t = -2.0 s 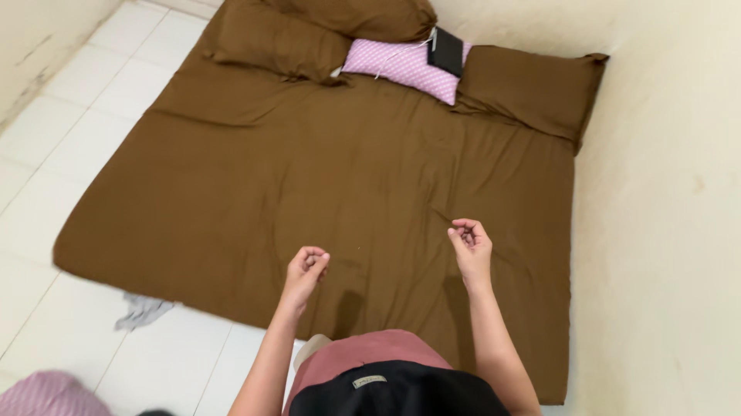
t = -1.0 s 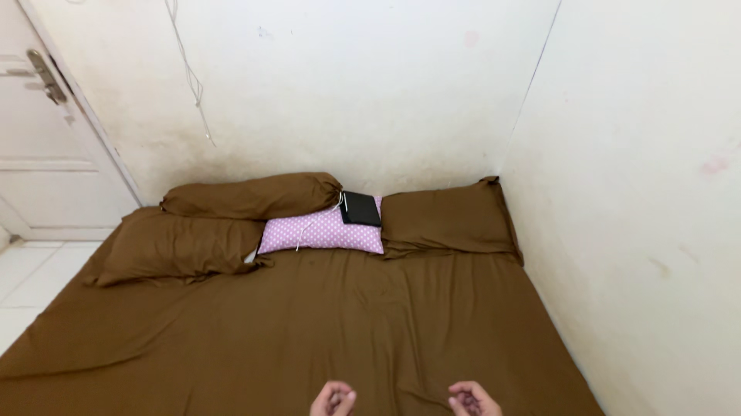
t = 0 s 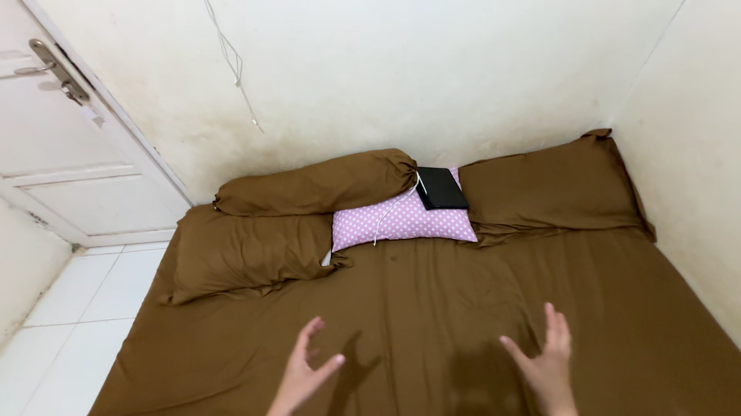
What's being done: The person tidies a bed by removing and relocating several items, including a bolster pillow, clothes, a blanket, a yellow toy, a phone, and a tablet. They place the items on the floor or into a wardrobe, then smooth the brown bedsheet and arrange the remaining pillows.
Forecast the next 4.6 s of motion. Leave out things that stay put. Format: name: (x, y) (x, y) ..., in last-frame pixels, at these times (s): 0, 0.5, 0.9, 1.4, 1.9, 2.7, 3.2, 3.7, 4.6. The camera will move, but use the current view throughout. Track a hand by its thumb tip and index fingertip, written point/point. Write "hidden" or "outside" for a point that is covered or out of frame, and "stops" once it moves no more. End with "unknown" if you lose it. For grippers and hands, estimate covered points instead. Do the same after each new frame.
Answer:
brown pillow: (549, 188) (549, 188) (549, 188) (549, 188) (539, 164) (524, 237) (425, 288) (220, 387) outside
left hand: (341, 358)/(319, 319) (379, 288)/(356, 255) (448, 230)/(424, 210) (485, 202)/(464, 187) (477, 205)/(460, 191) (436, 231)/(429, 241) (326, 319)/(315, 311) outside outside
right hand: (505, 343)/(551, 305) (558, 315)/(608, 282) (533, 215)/(565, 193) (502, 206)/(517, 220) (499, 184)/(498, 196) (558, 241)/(555, 237) (469, 294)/(458, 280) (283, 341)/(278, 328) (327, 401)/(303, 364)

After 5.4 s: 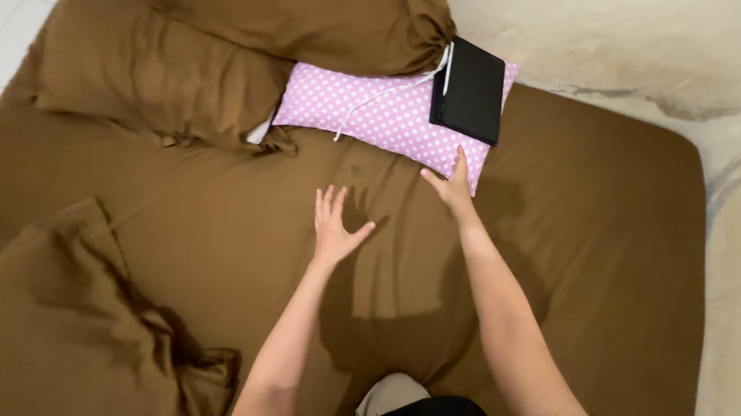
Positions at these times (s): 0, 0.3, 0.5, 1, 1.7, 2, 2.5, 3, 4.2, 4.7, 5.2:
black tablet with stylus: (468, 90) (468, 90) (466, 90) (464, 117) (320, 247) (140, 326) outside outside stops
pink polka-dot pillow: (391, 113) (391, 113) (391, 113) (391, 113) (391, 113) (391, 113) (391, 113) (391, 113) (393, 115) (387, 133) (354, 239)
left hand: (370, 228)/(342, 189) (381, 261)/(374, 214) (378, 265)/(374, 219) (378, 267)/(374, 221) (303, 278)/(295, 262) (153, 362)/(133, 349) outside (132, 411)/outside (360, 310)/(353, 266) (360, 297)/(349, 263) (295, 248)/(288, 251)
right hand: (423, 172)/(462, 146) (454, 139)/(470, 141) (462, 122)/(466, 123) (456, 153)/(467, 149) (340, 284)/(351, 268) (192, 351)/(206, 322) outside/(95, 400) (185, 347)/(212, 306) (443, 174)/(482, 185) (422, 196)/(427, 193) (320, 341)/(323, 337)

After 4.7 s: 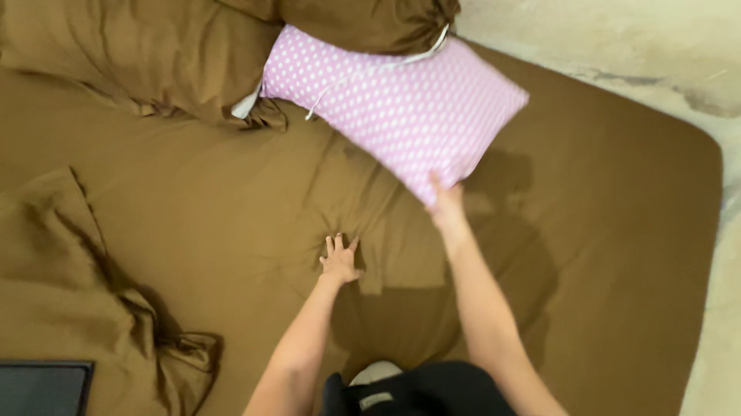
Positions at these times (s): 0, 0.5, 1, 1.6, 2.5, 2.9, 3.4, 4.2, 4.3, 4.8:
pink polka-dot pillow: (399, 104) (367, 205) (348, 201) (275, 226) (54, 399) (63, 401) outside stops
brown bolster: (353, 21) (353, 21) (353, 21) (353, 21) (353, 21) (353, 21) (353, 21) (353, 21) (353, 21) outside
left hand: (363, 270)/(354, 236) (299, 220)/(293, 222) (311, 271)/(279, 260) (194, 325)/(161, 307) outside outside (107, 387)/(44, 361) (311, 255)/(296, 214) (310, 255)/(298, 215) (309, 261)/(302, 216)
right hand: (432, 173)/(437, 169) (321, 310)/(324, 306) (396, 231)/(409, 227) (337, 267)/(340, 255) outside (70, 383)/(47, 345) (239, 268)/(251, 224) (366, 134)/(383, 81) (364, 119)/(380, 59) (374, 88)/(395, 21)

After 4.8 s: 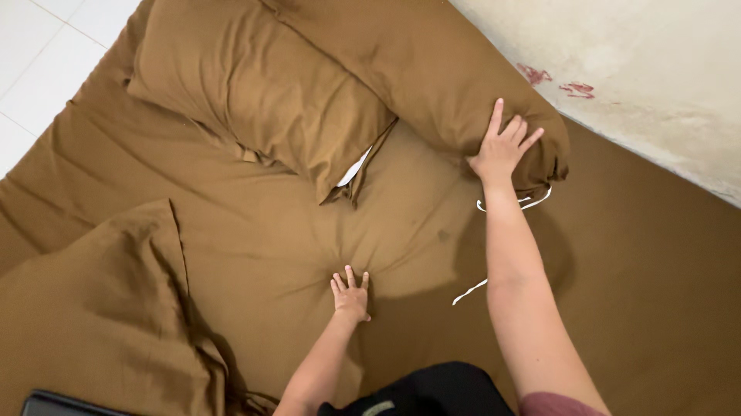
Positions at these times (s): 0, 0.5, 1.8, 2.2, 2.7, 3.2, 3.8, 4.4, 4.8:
brown bolster: (434, 64) (435, 93) (399, 72) (398, 128) (405, 226) (318, 317) outside outside outside
left hand: (368, 322)/(365, 272) (375, 326)/(370, 274) (366, 314)/(361, 263) (360, 263)/(341, 249) (385, 283)/(356, 262) (308, 401)/(292, 369) outside outside outside
right hand: (466, 160)/(502, 103) (434, 211)/(432, 210) (445, 169)/(449, 126) (422, 279)/(437, 238) (355, 394)/(390, 347) (417, 319)/(417, 289) outside/(143, 377) outside outside

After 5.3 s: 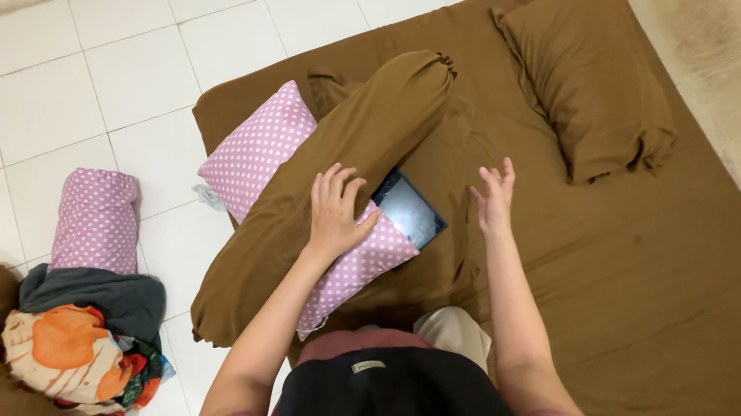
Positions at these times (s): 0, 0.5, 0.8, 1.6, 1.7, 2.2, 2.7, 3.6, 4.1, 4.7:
brown pillow: (585, 87) (585, 87) (585, 87) (585, 87) (585, 87) (594, 85) (591, 95) (490, 188) (393, 126) (253, 118)
left hand: (377, 210)/(362, 182) (444, 209)/(436, 179) (482, 205)/(478, 176) (445, 216)/(429, 187) (441, 221)/(426, 191) (436, 232)/(424, 200) (434, 236)/(422, 204) (478, 175)/(465, 169) (376, 167)/(352, 152) (175, 206)/(170, 210)
right hand: (484, 171)/(509, 159) (545, 183)/(563, 177) (570, 175)/(580, 175) (563, 164)/(573, 179) (564, 161)/(575, 181) (583, 148)/(573, 182) (575, 154)/(564, 162) (436, 288)/(424, 282) (391, 295)/(392, 307) (357, 213)/(379, 232)

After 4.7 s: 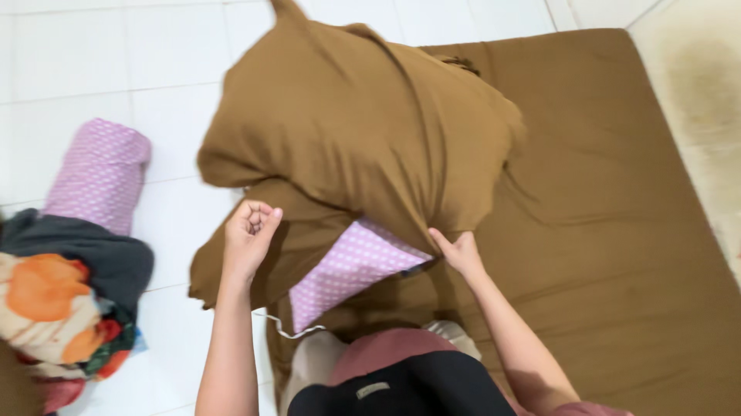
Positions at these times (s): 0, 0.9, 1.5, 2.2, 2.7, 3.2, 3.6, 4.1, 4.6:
brown pillow: (365, 133) (342, 122) (354, 129) (366, 168) (316, 252) (210, 299) (25, 351) outside outside
left hand: (280, 211)/(273, 214) (361, 171)/(360, 117) (365, 174)/(356, 124) (325, 244)/(360, 202) (302, 294)/(328, 292) (198, 334)/(222, 321) (55, 387)/(70, 358) outside outside
right hand: (432, 233)/(452, 255) (386, 257)/(399, 281) (362, 226)/(398, 176) (382, 271)/(384, 242) (351, 359)/(358, 335) (279, 379)/(276, 357) (165, 384)/(145, 363) outside outside

